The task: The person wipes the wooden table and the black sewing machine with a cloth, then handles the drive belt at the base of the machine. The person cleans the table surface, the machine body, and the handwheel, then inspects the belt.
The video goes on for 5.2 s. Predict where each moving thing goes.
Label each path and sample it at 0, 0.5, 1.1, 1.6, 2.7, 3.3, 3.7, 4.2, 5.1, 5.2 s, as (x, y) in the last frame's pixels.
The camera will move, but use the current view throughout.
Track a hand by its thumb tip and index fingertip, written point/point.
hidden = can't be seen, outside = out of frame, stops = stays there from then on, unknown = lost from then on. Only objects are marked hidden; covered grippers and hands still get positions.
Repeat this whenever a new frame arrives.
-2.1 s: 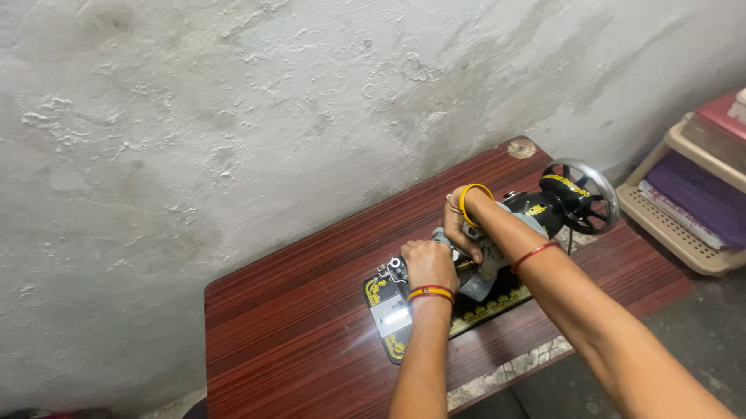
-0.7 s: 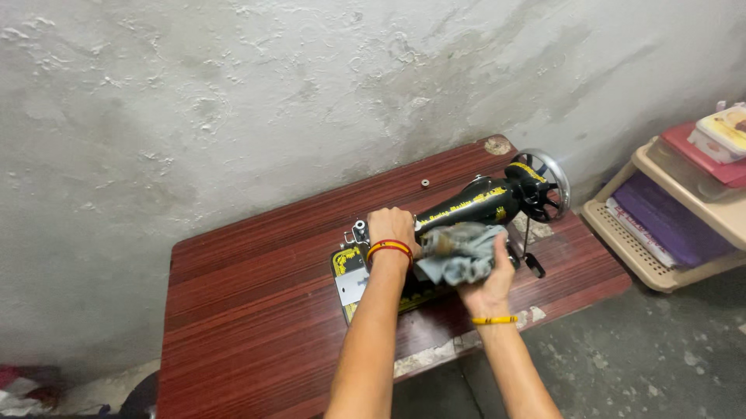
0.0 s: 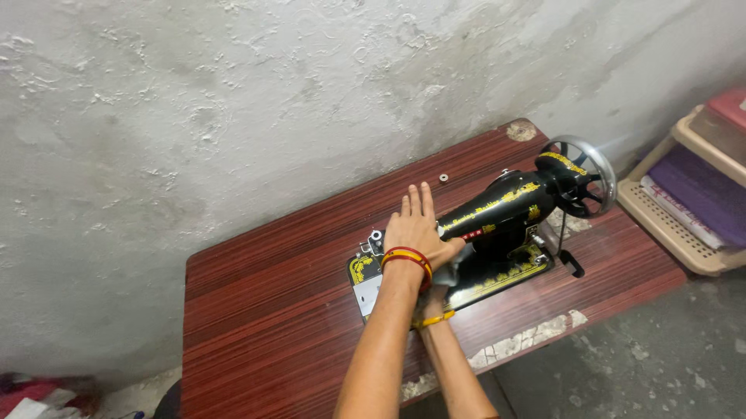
grey-blue cloth: (455, 263) (494, 262) (458, 226) (441, 230) (448, 323) (418, 309) (424, 309) (426, 307) (421, 318) (418, 314)
left hand: (464, 241)/(418, 182) (444, 250)/(411, 188) (394, 261)/(374, 225) (382, 253)/(372, 226) (394, 264)/(373, 230) (389, 260)/(366, 223) (397, 263)/(370, 232) (389, 260)/(377, 235) (397, 265)/(377, 232) (396, 266)/(372, 225)
right hand: (421, 254)/(408, 253) (485, 244)/(510, 246) (393, 226)/(409, 211) (387, 253)/(376, 226) (444, 242)/(453, 234) (385, 222)/(393, 220) (394, 222)/(395, 209) (392, 227)/(401, 218) (402, 254)/(401, 236) (399, 235)/(395, 216)

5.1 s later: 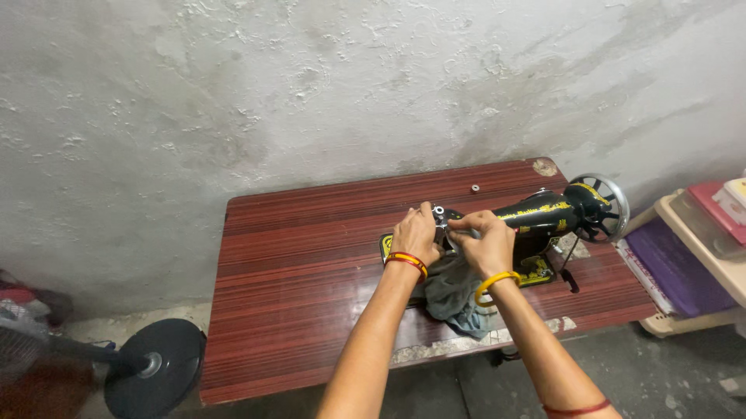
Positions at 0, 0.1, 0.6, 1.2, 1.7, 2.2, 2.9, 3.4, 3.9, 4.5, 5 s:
grey-blue cloth: (455, 289) (460, 280) (452, 293) (453, 300) (422, 298) (452, 309) (515, 287) (501, 277) (506, 320) (461, 325) (394, 289)
left hand: (434, 247)/(427, 214) (434, 247)/(424, 208) (443, 249)/(427, 203) (421, 276)/(400, 218) (384, 309)/(366, 264) (387, 290)/(371, 262) (428, 351)/(396, 271) (434, 354)/(396, 269) (430, 352)/(395, 269) (389, 353)/(370, 269) (367, 340)/(331, 266)
right hand: (450, 234)/(453, 219) (459, 215)/(461, 198) (455, 239)/(461, 235) (450, 258)/(443, 236) (418, 243)/(409, 221) (404, 325)/(401, 308) (457, 283)/(453, 266) (443, 276)/(445, 264) (466, 336)/(455, 309) (414, 347)/(408, 306) (356, 311)/(353, 275)

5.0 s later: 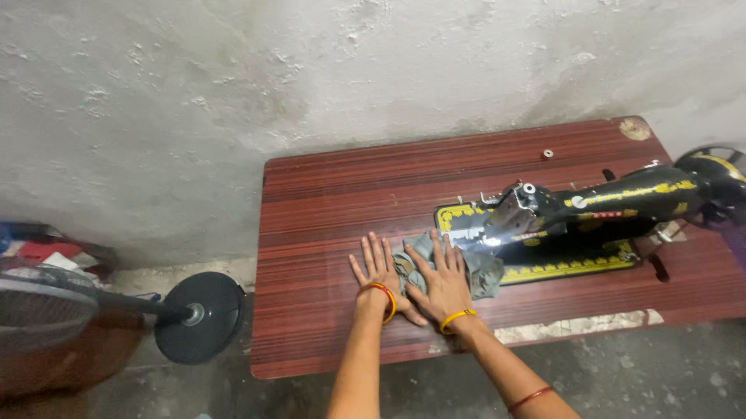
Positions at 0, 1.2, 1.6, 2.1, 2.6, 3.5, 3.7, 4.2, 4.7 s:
grey-blue cloth: (452, 268) (553, 290) (554, 289) (553, 289) (489, 298) (472, 251) (484, 285) stops
silver slide plate: (459, 240) (456, 246) (459, 241) (436, 246) stops
left hand: (416, 317)/(378, 236) (446, 245)/(403, 223) (478, 252)/(407, 224) (453, 252)/(407, 223) (428, 253)/(421, 227) (423, 254)/(415, 226) stops
right hand: (408, 288)/(406, 249) (509, 286)/(528, 257) (510, 286)/(529, 257) (509, 286)/(529, 258) (444, 300)/(451, 269) (435, 245)/(449, 224) (444, 292)/(456, 268) (440, 292)/(446, 267) (443, 298)/(449, 272)

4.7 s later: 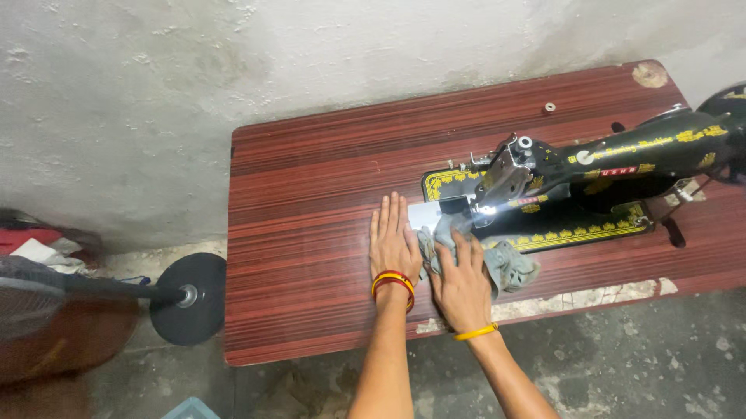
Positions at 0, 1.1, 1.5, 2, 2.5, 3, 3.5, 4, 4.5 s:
grey-blue cloth: (478, 254) (476, 250) (572, 262) (602, 256) (589, 258) (587, 257) (538, 158) (583, 214) (584, 231)
silver slide plate: (423, 218) (423, 218) (423, 218) (423, 218) (437, 215) (446, 217) stops
left hand: (407, 227)/(399, 196) (411, 222)/(396, 196) (410, 222)/(395, 197) (415, 223)/(396, 209) (420, 223)/(422, 227) (517, 250)/(514, 235) (540, 252)/(517, 211) (537, 257)/(517, 217) (536, 250)/(516, 212)
right hand: (432, 271)/(437, 244) (430, 275)/(430, 252) (525, 251)/(542, 231) (553, 249)/(572, 232) (543, 249)/(564, 233) (540, 253)/(559, 233) (505, 161)/(513, 140) (519, 212)/(532, 194) (527, 235)/(543, 212)

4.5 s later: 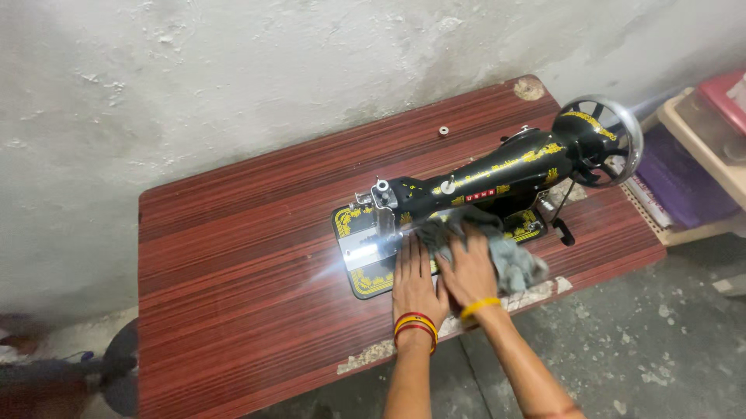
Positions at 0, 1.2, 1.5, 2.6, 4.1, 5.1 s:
grey-blue cloth: (487, 247) (516, 279) (615, 244) (559, 288) (529, 285) (493, 267)
right hand: (439, 258)/(450, 233) (489, 290)/(504, 269) (576, 246)/(599, 231) (556, 286)/(576, 262) (538, 276)/(545, 223) (498, 348)/(523, 314)

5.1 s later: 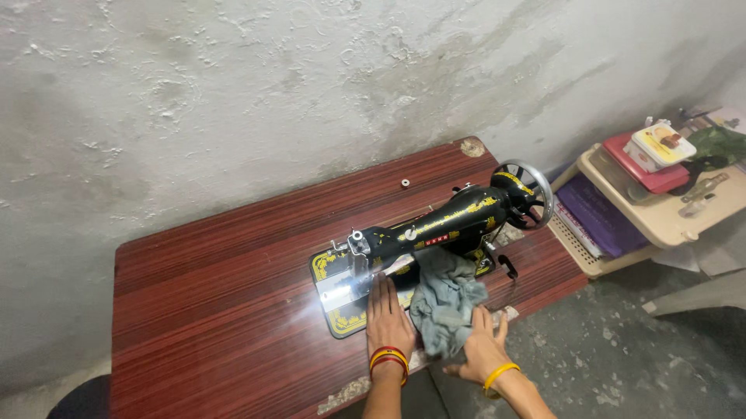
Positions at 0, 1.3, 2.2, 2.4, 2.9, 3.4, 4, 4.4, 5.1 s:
grey-blue cloth: (445, 300) (464, 186) (522, 199) (518, 195) (554, 288) (539, 192) (589, 172) (537, 176) (530, 248)
right hand: (454, 375)/(473, 341) (467, 168)/(454, 158) (541, 191)/(531, 167) (486, 202)/(482, 176) (571, 249)/(569, 235) (546, 183)/(557, 171) (601, 156)/(589, 165) (528, 161)/(519, 163) (527, 241)/(541, 225)

